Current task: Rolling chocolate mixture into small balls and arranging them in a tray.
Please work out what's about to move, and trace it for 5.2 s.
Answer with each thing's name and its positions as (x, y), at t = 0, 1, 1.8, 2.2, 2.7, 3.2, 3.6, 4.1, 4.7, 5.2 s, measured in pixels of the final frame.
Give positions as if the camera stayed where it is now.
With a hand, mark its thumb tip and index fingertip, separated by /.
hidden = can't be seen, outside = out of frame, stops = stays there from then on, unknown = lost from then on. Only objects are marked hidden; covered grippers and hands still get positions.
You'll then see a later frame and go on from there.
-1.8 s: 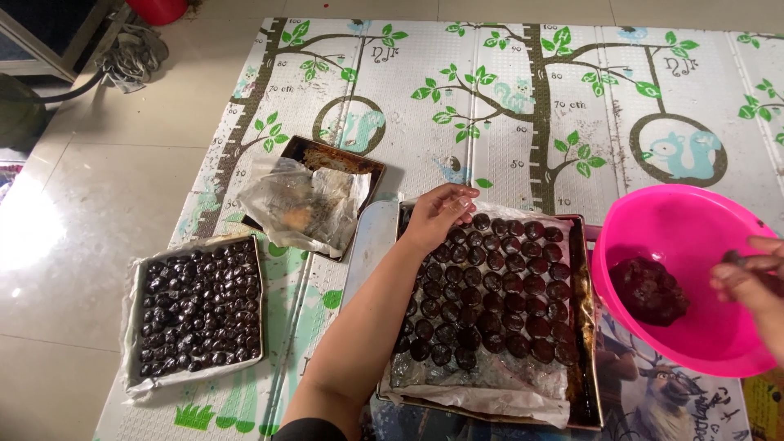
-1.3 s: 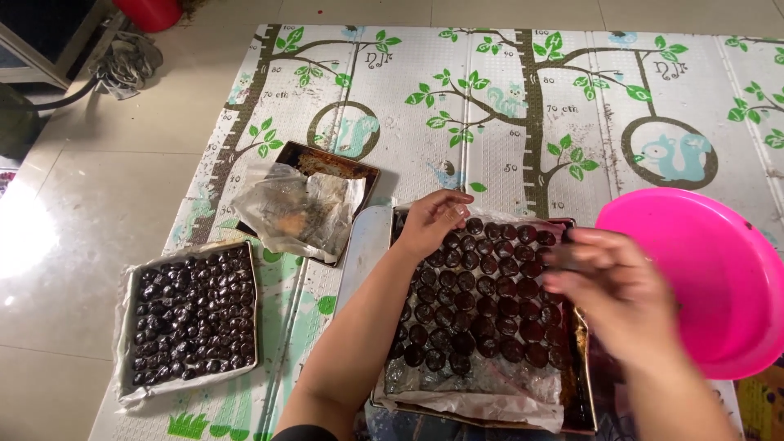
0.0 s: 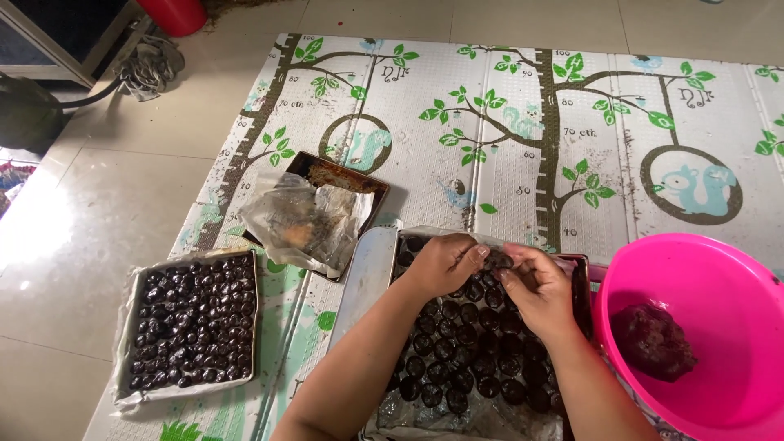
small piece of chocolate mixture: (497, 260) (502, 260) (503, 265) (498, 263) (514, 267) (512, 266) (501, 274) (505, 273) (501, 267) (498, 263)
left hand: (482, 245)/(477, 265) (483, 250)/(477, 275) (487, 250)/(467, 276) (487, 248)/(497, 236) (496, 261)/(493, 261) (488, 261)/(495, 256) (508, 289)/(505, 271) (492, 268)/(495, 272) (490, 262)/(493, 278) (492, 260)/(492, 269)
right hand: (505, 275)/(511, 249) (506, 268)/(517, 245) (508, 271)/(511, 255) (506, 272)/(504, 254) (511, 272)/(515, 252) (515, 268)/(514, 254) (498, 278)/(508, 255) (499, 276)/(500, 261) (505, 272)/(506, 261) (499, 274)/(501, 253)

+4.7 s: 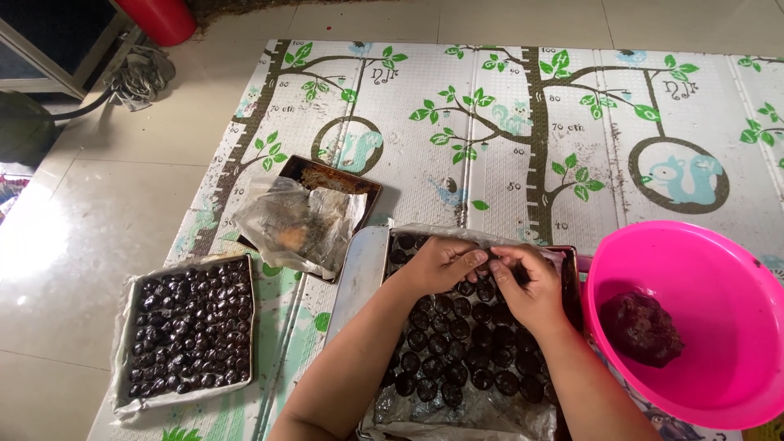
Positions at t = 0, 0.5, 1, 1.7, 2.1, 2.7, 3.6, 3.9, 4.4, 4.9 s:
left hand: (480, 253)/(483, 268) (481, 251)/(482, 260) (476, 245)/(477, 272) (478, 248)/(482, 267) (484, 250)/(491, 242) (479, 249)/(485, 242) stops
right hand: (494, 262)/(495, 251) (488, 265)/(490, 243) (475, 270)/(484, 244) (484, 267)/(488, 243) (492, 261)/(493, 250) stops

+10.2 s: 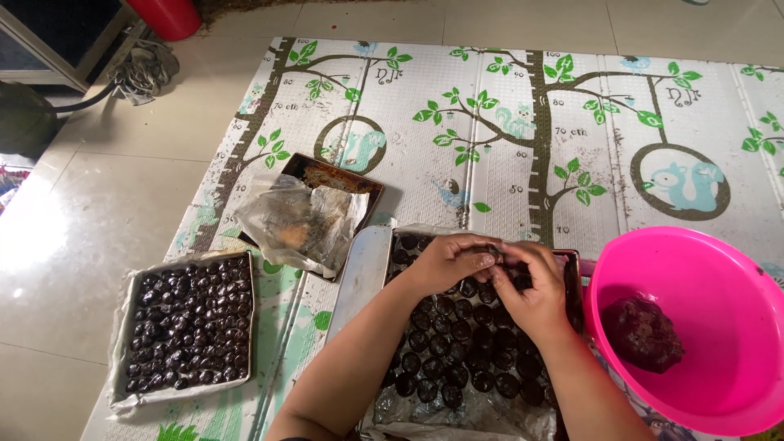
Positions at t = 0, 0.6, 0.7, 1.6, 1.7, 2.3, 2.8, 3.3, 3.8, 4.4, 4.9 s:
small piece of chocolate mixture: (491, 254) (488, 259) hidden hidden hidden (501, 270) hidden hidden hidden hidden hidden
left hand: (493, 256)/(500, 243) (493, 270)/(486, 268) (491, 264)/(479, 274) (491, 264)/(494, 271) (487, 260)/(490, 272) (478, 239)/(488, 254) (462, 227)/(519, 237) (423, 258)/(489, 242) (477, 298)/(479, 299) (466, 301)/(515, 296) (416, 306)/(510, 299)
right hand: (494, 268)/(504, 246) (476, 276)/(484, 245) (475, 278)/(479, 255) (482, 273)/(488, 246) (481, 275)/(483, 255) (495, 270)/(503, 259) (456, 305)/(470, 257) (439, 433)/(450, 314) (422, 393)/(450, 310) (463, 313)/(483, 279) (442, 404)/(479, 297)

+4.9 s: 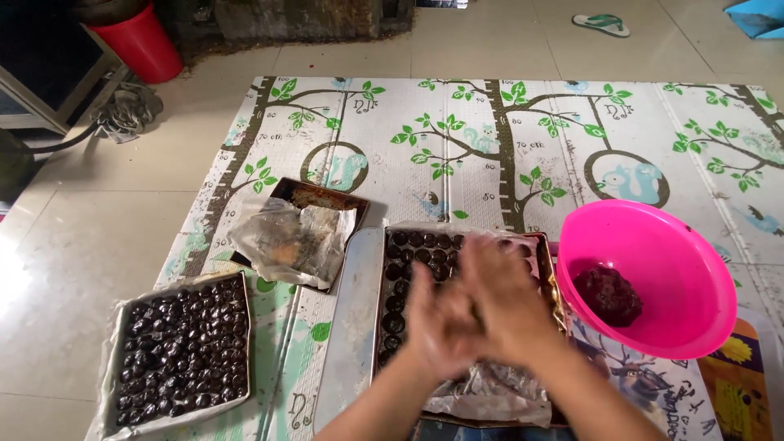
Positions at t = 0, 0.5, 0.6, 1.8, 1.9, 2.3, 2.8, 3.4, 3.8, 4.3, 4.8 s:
left hand: (415, 263)/(495, 254) (411, 251)/(477, 297) (398, 255)/(483, 254) (403, 257)/(507, 276) (435, 259)/(526, 283) (399, 239)/(494, 242) (468, 251)/(463, 235) (472, 261)/(478, 261) (469, 257)/(469, 262) (470, 257)/(469, 264) (464, 249)/(469, 260)
right hand: (445, 348)/(470, 239) (437, 409)/(437, 281) (441, 376)/(453, 254) (446, 334)/(467, 227) (482, 308)/(470, 212) (427, 407)/(420, 276) (454, 272)/(455, 250) (460, 261)/(458, 239) (462, 267)/(466, 242) (461, 269)/(468, 243) (465, 265)/(472, 238)

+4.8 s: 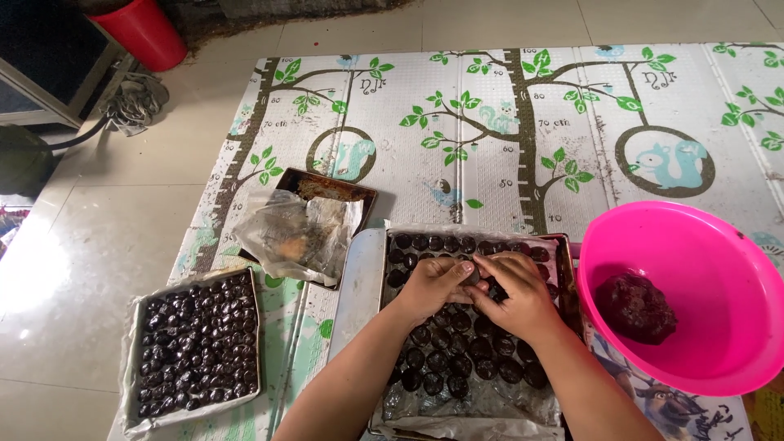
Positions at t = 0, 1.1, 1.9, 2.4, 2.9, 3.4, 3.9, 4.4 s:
left hand: (469, 265)/(475, 275) (474, 269)/(469, 274) (471, 268)/(480, 262) (479, 274)/(479, 270) (466, 261)/(470, 271) (474, 273)/(476, 261) (470, 270)/(472, 259) (478, 277)/(476, 251)
right hand: (469, 284)/(476, 256) (479, 287)/(476, 254) (481, 281)/(481, 250) (485, 283)/(480, 250) (486, 282)/(481, 250) (487, 277)/(482, 251) (485, 277)/(484, 252) (482, 283)/(484, 269)

